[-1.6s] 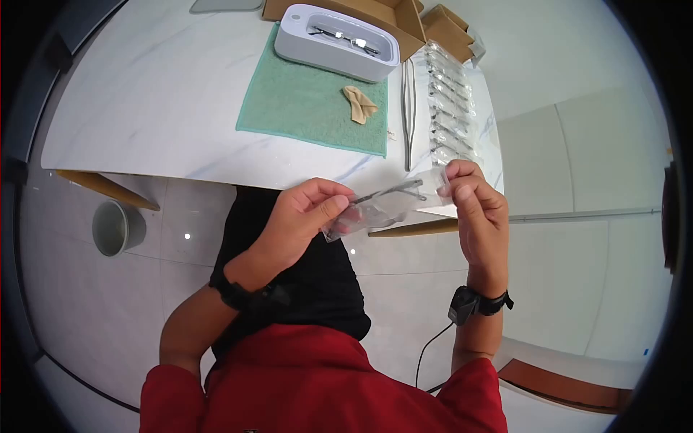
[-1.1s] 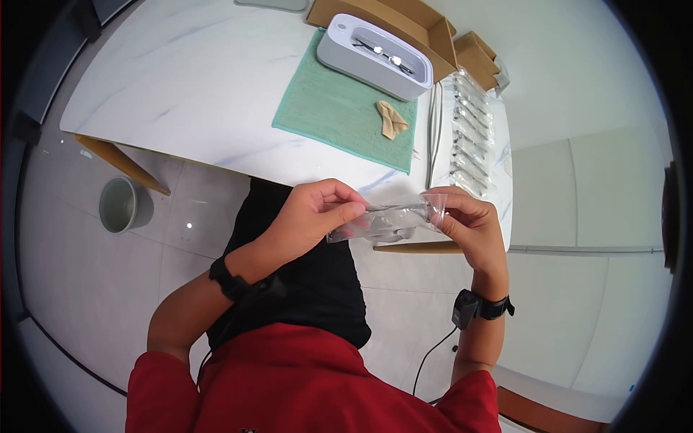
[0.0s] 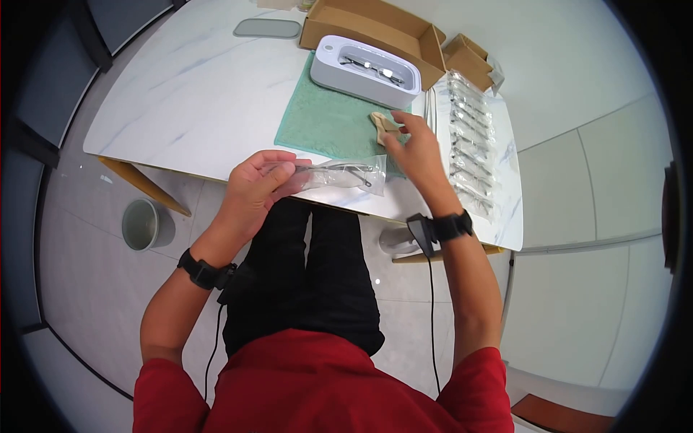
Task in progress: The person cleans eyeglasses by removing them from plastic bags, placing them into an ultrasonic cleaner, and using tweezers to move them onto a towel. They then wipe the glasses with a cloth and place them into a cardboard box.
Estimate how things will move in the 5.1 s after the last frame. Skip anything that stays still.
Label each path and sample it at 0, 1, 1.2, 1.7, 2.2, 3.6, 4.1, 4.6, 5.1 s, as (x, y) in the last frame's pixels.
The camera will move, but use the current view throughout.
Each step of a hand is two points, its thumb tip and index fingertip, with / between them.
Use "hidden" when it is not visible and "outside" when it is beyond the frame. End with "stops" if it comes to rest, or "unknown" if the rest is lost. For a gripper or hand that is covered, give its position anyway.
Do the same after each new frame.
thin-framed eyeglasses: (330, 176) (335, 181) (338, 187) (334, 195) (389, 144) (368, 13) (346, 11) stops
clear plastic bag: (334, 176) (336, 180) (339, 186) (327, 191) (272, 77) (257, 55) stops
small beige cloth: (382, 127) (391, 163) stops
left hand: (286, 164)/(294, 157) (289, 168)/(300, 157) (293, 173)/(303, 161) (276, 178)/(287, 167) (221, 63)/(229, 62) (201, 110)/(199, 75) (203, 110)/(200, 74) (201, 110)/(201, 71) (197, 108)/(203, 74)
right hand: (389, 132)/(393, 120) (379, 189)/(376, 173) (379, 197)/(377, 182) (378, 210)/(377, 199) (435, 159)/(430, 155) (391, 10)/(392, 12) (368, 13)/(369, 13) (375, 3)/(378, 5) (513, 120)/(508, 123)

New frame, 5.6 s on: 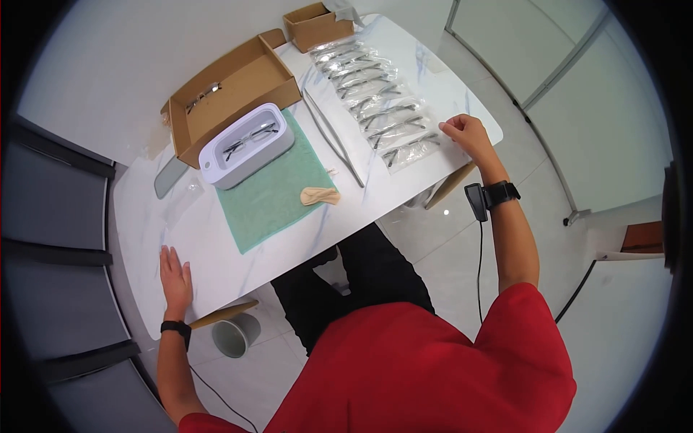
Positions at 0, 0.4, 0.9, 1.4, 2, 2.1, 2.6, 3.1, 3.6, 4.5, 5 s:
thin-framed eyeglasses: (412, 149) (411, 149) (411, 150) (377, 203) (355, 222) (354, 223) (349, 231) (338, 228) (322, 238) (326, 213) (323, 214)
clear plastic bag: (412, 152) (413, 150) (415, 150) (379, 203) (360, 222) (359, 223) (353, 231) (342, 227) (326, 237) (182, 229) (187, 207)
left hand: (183, 267)/(170, 248) (210, 260)/(194, 232) (325, 266)/(321, 241) (367, 230)/(349, 181) (345, 244)/(344, 228) (344, 245)/(343, 230) (346, 242)/(346, 232) (302, 254)/(304, 253) (284, 262)/(287, 264) (159, 249)/(163, 253) (165, 234)/(163, 235)
right hand: (441, 126)/(448, 128) (443, 134)/(449, 133) (451, 133)/(454, 135) (409, 184)/(417, 181) (384, 194)/(380, 191) (383, 199)/(377, 196) (375, 214)/(367, 210) (371, 201)/(373, 200) (352, 213)/(357, 211) (363, 189)/(368, 189) (358, 193)/(362, 192)

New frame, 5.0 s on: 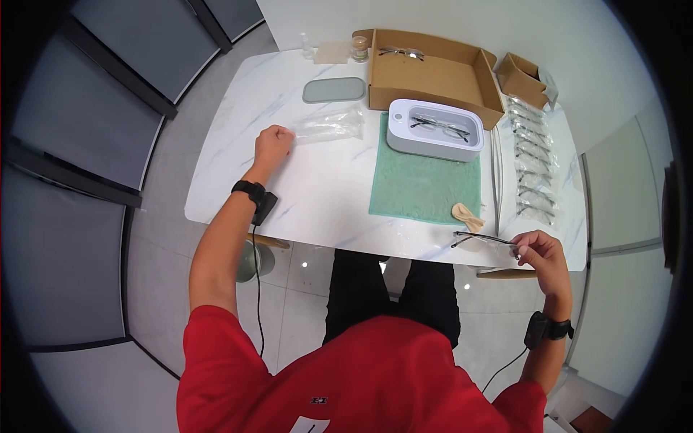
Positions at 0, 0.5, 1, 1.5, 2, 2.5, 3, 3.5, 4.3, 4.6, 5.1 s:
thin-framed eyeglasses: (486, 242) (481, 238) (493, 148) (414, 52) (401, 58) stops
thin-framed eyeglasses: (535, 213) (535, 213) (535, 213) (535, 213) (535, 213) (535, 213) (535, 213) (535, 213) (538, 238) (500, 245) (494, 255)
clear plastic bag: (535, 214) (535, 214) (535, 214) (535, 214) (535, 214) (535, 214) (535, 214) (535, 214) (538, 238) (502, 246) (493, 256)
left hand: (289, 135)/(284, 135) (319, 138)/(306, 132) (322, 155)/(307, 139) (307, 219)/(299, 178) (305, 221)/(295, 189) (303, 221)/(293, 189) (301, 209)/(297, 187) (296, 209)/(295, 190) (493, 261)/(512, 210) (484, 261)/(487, 245) (479, 268)/(479, 260)
right hand: (519, 247)/(519, 248) (516, 241)/(515, 242) (530, 148)/(527, 153) (436, 49)/(436, 52) (420, 56)/(422, 56) (421, 53)/(424, 55) (571, 100)/(565, 101) (565, 216)/(563, 221) (561, 239)/(565, 240) (548, 245)/(547, 245) (531, 250)/(521, 245)

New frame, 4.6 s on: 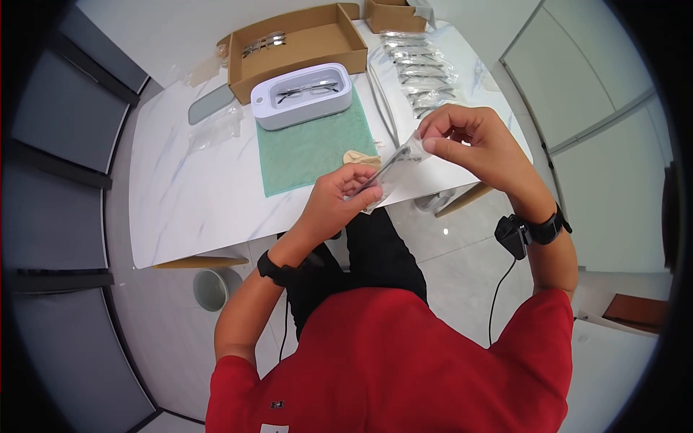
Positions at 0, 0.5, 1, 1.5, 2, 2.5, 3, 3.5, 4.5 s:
thin-framed eyeglasses: (388, 170) (390, 183) (393, 192) (396, 191) (393, 190) (378, 187) (381, 175) (401, 159) (378, 170)
clear plastic bag: (391, 170) (390, 185) (393, 194) (395, 195) (392, 194) (376, 191) (365, 191) (220, 179) (215, 150)
left hand: (377, 193)/(376, 176) (375, 203)/(375, 195) (382, 200)/(381, 199) (376, 203)/(378, 199) (374, 204)/(376, 197) (347, 207)/(349, 198) (318, 209)/(319, 203) (184, 200)/(188, 195) (219, 158)/(201, 159)
right hand: (428, 143)/(430, 144) (421, 159)/(407, 159) (424, 173)/(410, 168) (433, 172)/(414, 168) (418, 176)/(405, 167) (415, 167)/(407, 161) (421, 154)/(417, 152) (441, 145)/(441, 143) (419, 158)/(417, 154)

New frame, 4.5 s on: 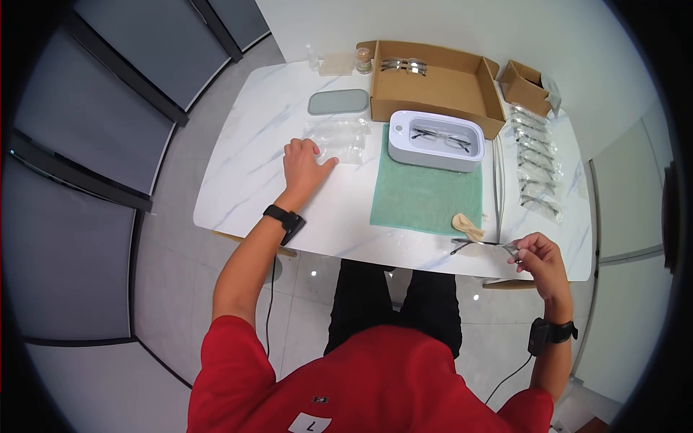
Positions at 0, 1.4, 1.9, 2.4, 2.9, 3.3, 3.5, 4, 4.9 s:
thin-framed eyeglasses: (486, 248) (433, 71) (405, 74) stops
thin-framed eyeglasses: (540, 206) (540, 206) (540, 206) (540, 206) (540, 206) (540, 206) (540, 206) (557, 203) (487, 245)
clear plastic bag: (540, 207) (540, 207) (540, 207) (540, 207) (540, 207) (540, 207) (540, 207) (556, 204) (493, 241)
left hand: (333, 162)/(315, 154) (318, 225)/(306, 202) (315, 230)/(304, 210) (313, 229)/(303, 210) (313, 221)/(305, 208) (312, 221)/(307, 211) (311, 220)/(306, 211) (353, 241)/(354, 227) (473, 266)/(479, 251)
right hand: (520, 252)/(520, 247) (455, 63)/(455, 64) (425, 70)/(425, 70) (427, 72)/(428, 71) (546, 81)/(540, 81) (572, 215)/(570, 220) (565, 213)/(564, 218) (580, 205)/(583, 207) (537, 229)/(527, 227)

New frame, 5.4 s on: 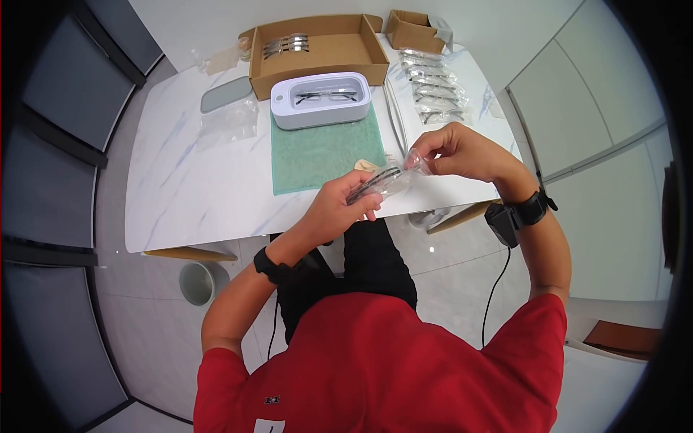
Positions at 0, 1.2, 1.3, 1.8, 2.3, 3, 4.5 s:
thin-framed eyeglasses: (379, 183) (407, 153) (414, 155) (394, 159) (383, 141) (285, 48) (281, 54)
clear plastic bag: (386, 181) (349, 176) (311, 176) (231, 148) (230, 154) stops
left hand: (377, 199)/(381, 188) (305, 201)/(308, 203) (266, 200)/(270, 202) (200, 157)/(201, 163) (198, 161)/(183, 155) (243, 184)/(245, 157) unknown
right hand: (424, 170)/(411, 167) (451, 145)/(452, 147) (456, 147)/(457, 148) (434, 152)/(437, 155) (423, 132)/(428, 134) (307, 38)/(309, 40) (303, 52)/(310, 51)

